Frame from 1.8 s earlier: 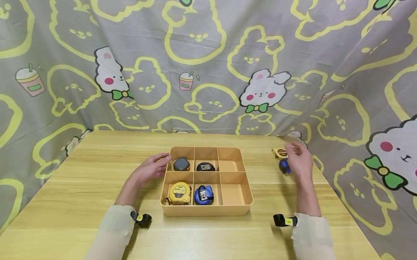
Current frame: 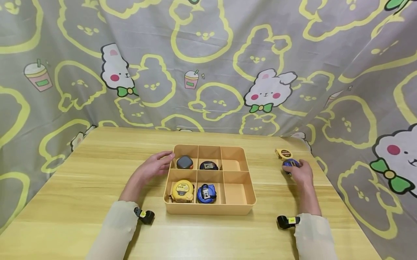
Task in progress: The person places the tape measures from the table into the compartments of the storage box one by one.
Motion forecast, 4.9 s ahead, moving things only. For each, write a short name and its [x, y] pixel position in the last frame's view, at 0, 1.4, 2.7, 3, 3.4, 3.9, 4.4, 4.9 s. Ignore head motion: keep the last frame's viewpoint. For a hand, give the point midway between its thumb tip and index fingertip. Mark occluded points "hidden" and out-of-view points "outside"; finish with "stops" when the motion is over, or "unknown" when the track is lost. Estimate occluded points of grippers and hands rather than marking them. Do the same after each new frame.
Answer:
blue and black tape measure: [291, 165] [292, 165] [289, 161] [287, 159] [284, 156] [279, 154] [274, 151] [265, 150]
right hand: [296, 163] [292, 165] [290, 160] [287, 159] [284, 157] [279, 154] [273, 151] [264, 150]

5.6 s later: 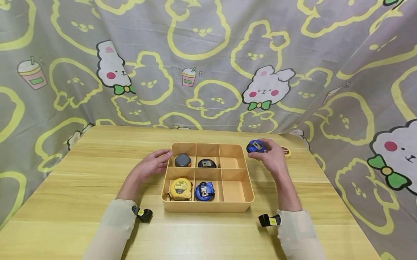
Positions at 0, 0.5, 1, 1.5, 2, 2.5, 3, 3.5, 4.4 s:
blue and black tape measure: [256, 147] [248, 148] [239, 151] [234, 153] [233, 154] [232, 155] stops
right hand: [255, 148] [247, 148] [237, 151] [232, 154] [231, 155] [230, 156] stops

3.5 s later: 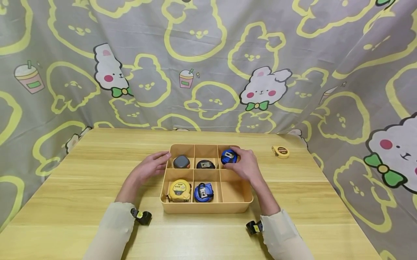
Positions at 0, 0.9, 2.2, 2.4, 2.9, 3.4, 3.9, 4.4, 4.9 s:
right hand: [227, 157] [227, 158] [228, 157] [228, 157] [227, 157] [231, 153] [234, 151] [248, 142] [265, 138]

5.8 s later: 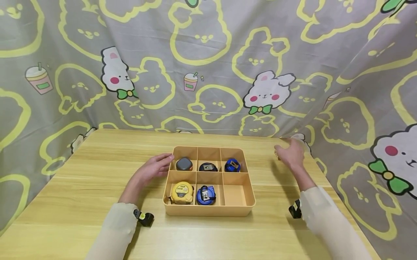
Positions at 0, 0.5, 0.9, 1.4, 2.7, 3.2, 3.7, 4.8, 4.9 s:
right hand: [283, 142] [288, 147] [287, 152] [286, 153] [286, 153] [286, 154] [284, 154] [277, 153] [275, 153]

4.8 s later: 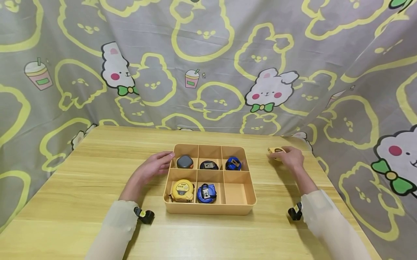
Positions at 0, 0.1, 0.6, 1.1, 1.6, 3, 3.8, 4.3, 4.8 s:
yellow tape measure with black and red label: [276, 152] [275, 152] [269, 150] [261, 149] [254, 151] [239, 178] [239, 186] [239, 189] [238, 189]
right hand: [278, 151] [277, 151] [270, 149] [261, 149] [252, 150] [235, 180] [237, 189] [236, 192] [236, 193]

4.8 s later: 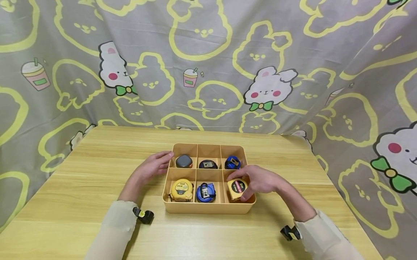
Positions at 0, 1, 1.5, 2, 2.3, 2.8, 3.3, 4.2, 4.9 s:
right hand: [235, 192] [236, 192] [235, 191] [235, 191] [232, 189] [232, 188] [232, 184] [235, 170] [240, 162]

